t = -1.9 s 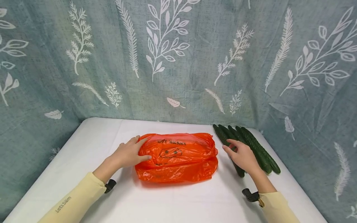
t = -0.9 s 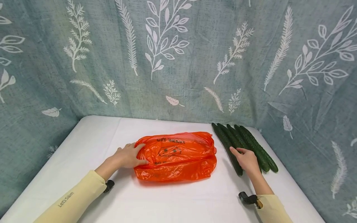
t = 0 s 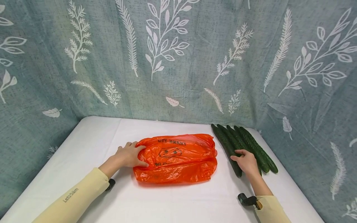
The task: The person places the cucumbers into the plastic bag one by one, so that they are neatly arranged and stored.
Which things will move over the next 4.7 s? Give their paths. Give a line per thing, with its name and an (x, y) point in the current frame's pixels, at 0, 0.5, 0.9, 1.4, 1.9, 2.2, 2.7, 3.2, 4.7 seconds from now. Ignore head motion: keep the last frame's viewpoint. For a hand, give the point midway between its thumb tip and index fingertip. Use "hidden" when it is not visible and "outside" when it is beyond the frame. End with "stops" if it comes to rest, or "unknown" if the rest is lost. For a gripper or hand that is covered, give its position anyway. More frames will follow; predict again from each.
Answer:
dark green cucumber: (228, 149) (227, 149) (227, 148) (227, 148) (226, 149) (227, 149) (226, 150) (227, 150) (223, 136)
right hand: (235, 152) (235, 152) (234, 154) (234, 155) (231, 157) (232, 156) (231, 158) (232, 157) (231, 142)

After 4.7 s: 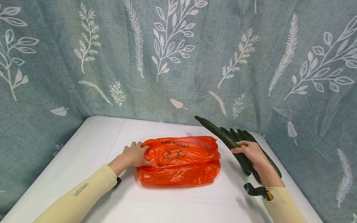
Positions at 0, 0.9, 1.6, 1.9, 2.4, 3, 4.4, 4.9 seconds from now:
dark green cucumber: (226, 139) (202, 140) (191, 145) (187, 144) (187, 145) stops
right hand: (235, 146) (215, 144) (204, 145) (200, 145) (200, 145) (200, 147) (216, 155) (217, 154)

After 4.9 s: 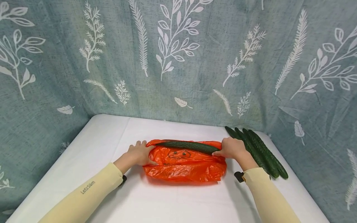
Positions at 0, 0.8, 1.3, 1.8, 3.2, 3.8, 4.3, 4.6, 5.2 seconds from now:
right hand: (221, 154) (218, 150) (208, 148) (208, 145) (211, 153) (211, 152) (214, 150) (221, 148) (235, 144)

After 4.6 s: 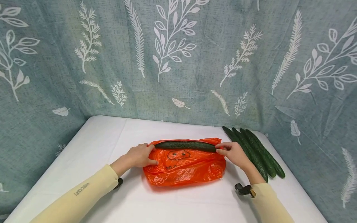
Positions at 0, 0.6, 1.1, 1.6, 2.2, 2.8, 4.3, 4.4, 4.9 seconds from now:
dark green cucumber: (242, 148) (242, 148) (242, 148) (242, 148) (241, 149) (239, 149) (232, 150) stops
right hand: (218, 148) (233, 144) (240, 144) (245, 146) (247, 150) (244, 151) (238, 154) stops

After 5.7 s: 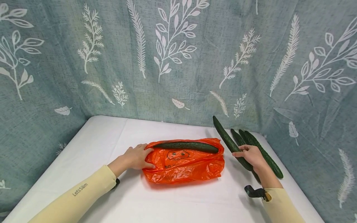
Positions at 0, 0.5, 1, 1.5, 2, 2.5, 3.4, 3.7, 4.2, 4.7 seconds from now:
dark green cucumber: (231, 145) (224, 142) (214, 140) (206, 141) (195, 145) (188, 152) (186, 153) stops
right hand: (237, 149) (232, 147) (226, 147) (220, 148) (212, 150) (206, 153) (202, 153) stops

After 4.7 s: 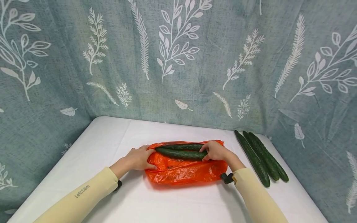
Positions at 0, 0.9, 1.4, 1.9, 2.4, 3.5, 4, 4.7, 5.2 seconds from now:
right hand: (204, 155) (209, 159) (213, 165) (215, 166) (212, 167) (214, 159) (227, 154) (247, 153) (258, 156)

